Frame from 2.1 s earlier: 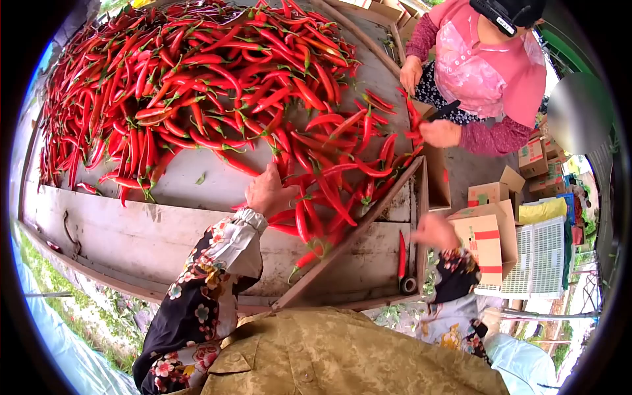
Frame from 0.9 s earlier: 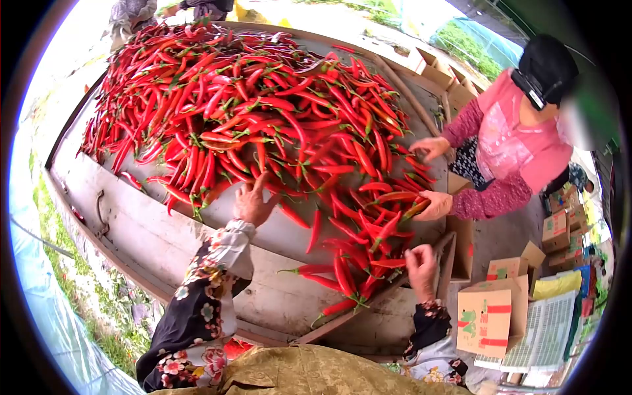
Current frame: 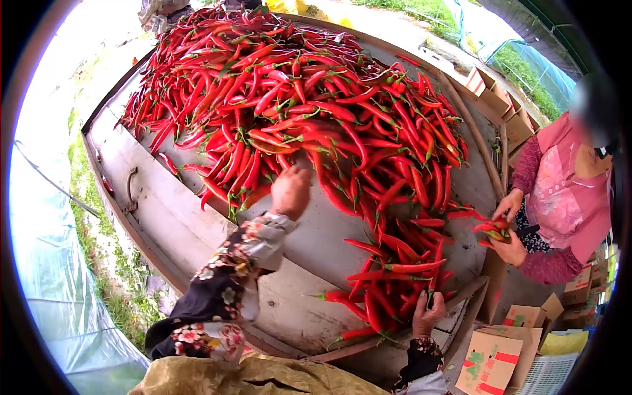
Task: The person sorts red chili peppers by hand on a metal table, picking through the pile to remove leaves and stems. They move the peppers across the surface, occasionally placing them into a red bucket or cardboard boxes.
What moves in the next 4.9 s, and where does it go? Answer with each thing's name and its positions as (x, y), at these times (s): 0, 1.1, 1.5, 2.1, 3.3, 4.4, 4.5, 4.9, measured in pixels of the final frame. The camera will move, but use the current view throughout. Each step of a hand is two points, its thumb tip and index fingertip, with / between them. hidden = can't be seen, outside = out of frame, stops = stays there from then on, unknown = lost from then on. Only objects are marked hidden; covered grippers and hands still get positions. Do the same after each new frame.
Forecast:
left hand: (305, 179)/(308, 178) (291, 233)/(288, 227) (104, 285)/(94, 269) (329, 212)/(351, 188) (397, 170)/(398, 153) (409, 214)/(420, 205) (402, 196)/(411, 174) (409, 215)/(420, 199)

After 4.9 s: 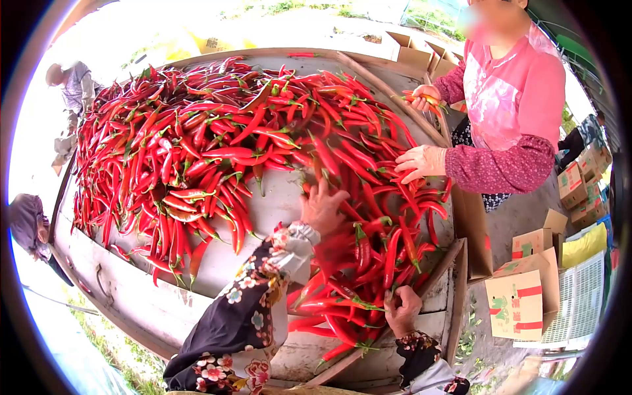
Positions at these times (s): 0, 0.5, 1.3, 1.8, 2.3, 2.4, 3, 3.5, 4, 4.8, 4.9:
left hand: (340, 219)/(345, 197) (361, 264)/(375, 247) (272, 235)/(281, 217) (209, 251)/(195, 227) (244, 272)/(244, 251) (267, 287)/(271, 264) (217, 243)/(205, 211) (251, 205)/(238, 203) (235, 176)/(230, 176) (206, 181)/(204, 181) (204, 186)/(204, 183)

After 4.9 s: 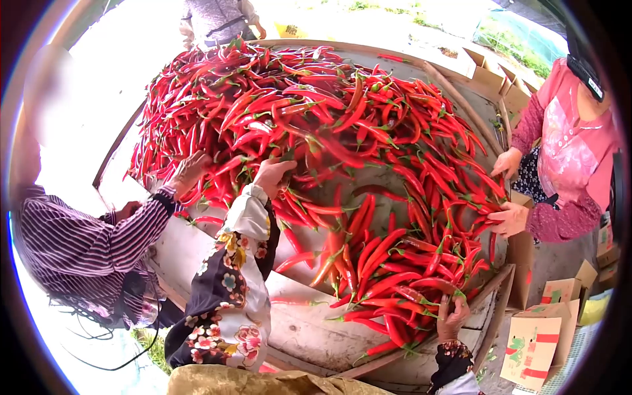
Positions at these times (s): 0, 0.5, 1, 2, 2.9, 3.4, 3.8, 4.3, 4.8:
orange-green chili pepper: (326, 267) (326, 267) (326, 267) (326, 267) (326, 267) (326, 267) (326, 267) (337, 255) (345, 263)
curved red chili pepper: (291, 300) (291, 300) (291, 300) (291, 300) (291, 300) (286, 303) (340, 297) hidden hidden
left hand: (295, 162)/(294, 159) (307, 236)/(306, 236) (211, 321)/(218, 319) outside/(195, 393) (229, 356)/(229, 345) (273, 322)/(268, 306) (312, 304)/(310, 295) (345, 260)/(346, 237) (393, 262)/(374, 225)

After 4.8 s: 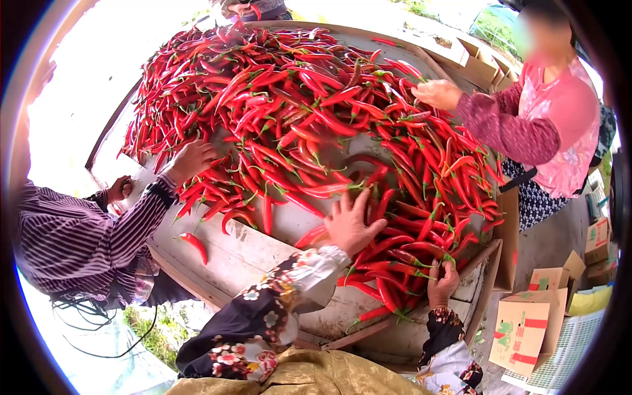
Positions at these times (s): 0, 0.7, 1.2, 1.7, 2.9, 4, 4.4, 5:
orange-green chili pepper: (340, 227) (354, 243) stops
left hand: (384, 225)/(365, 189) (330, 156)/(313, 125) (379, 217)/(386, 198) (347, 176)/(335, 148) (338, 178)/(336, 173) (219, 360)/(220, 357) outside (283, 260)/(279, 227)

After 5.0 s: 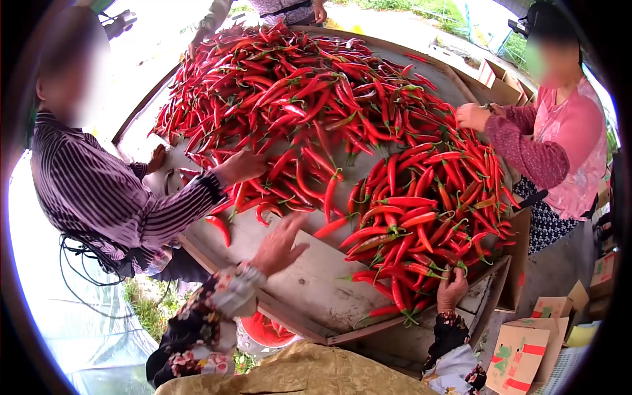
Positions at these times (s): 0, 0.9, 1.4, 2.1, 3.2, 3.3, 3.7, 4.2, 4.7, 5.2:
left hand: (306, 247)/(307, 215) (353, 195)/(359, 179) (351, 191)/(350, 173) (303, 236)/(307, 221) (265, 188)/(275, 180) (259, 189)/(270, 190) (307, 146)/(313, 146) (315, 158)/(314, 156) (301, 218)/(307, 212) (305, 234)/(314, 222)
right hand: (447, 267)/(452, 271) (448, 267)/(453, 271) (448, 268)/(453, 272) (444, 271)/(451, 272) (390, 241)/(393, 222) (400, 232)/(405, 213) (423, 210)/(434, 189) (452, 180)/(469, 175) (362, 181)/(378, 154) (365, 208)/(363, 191)

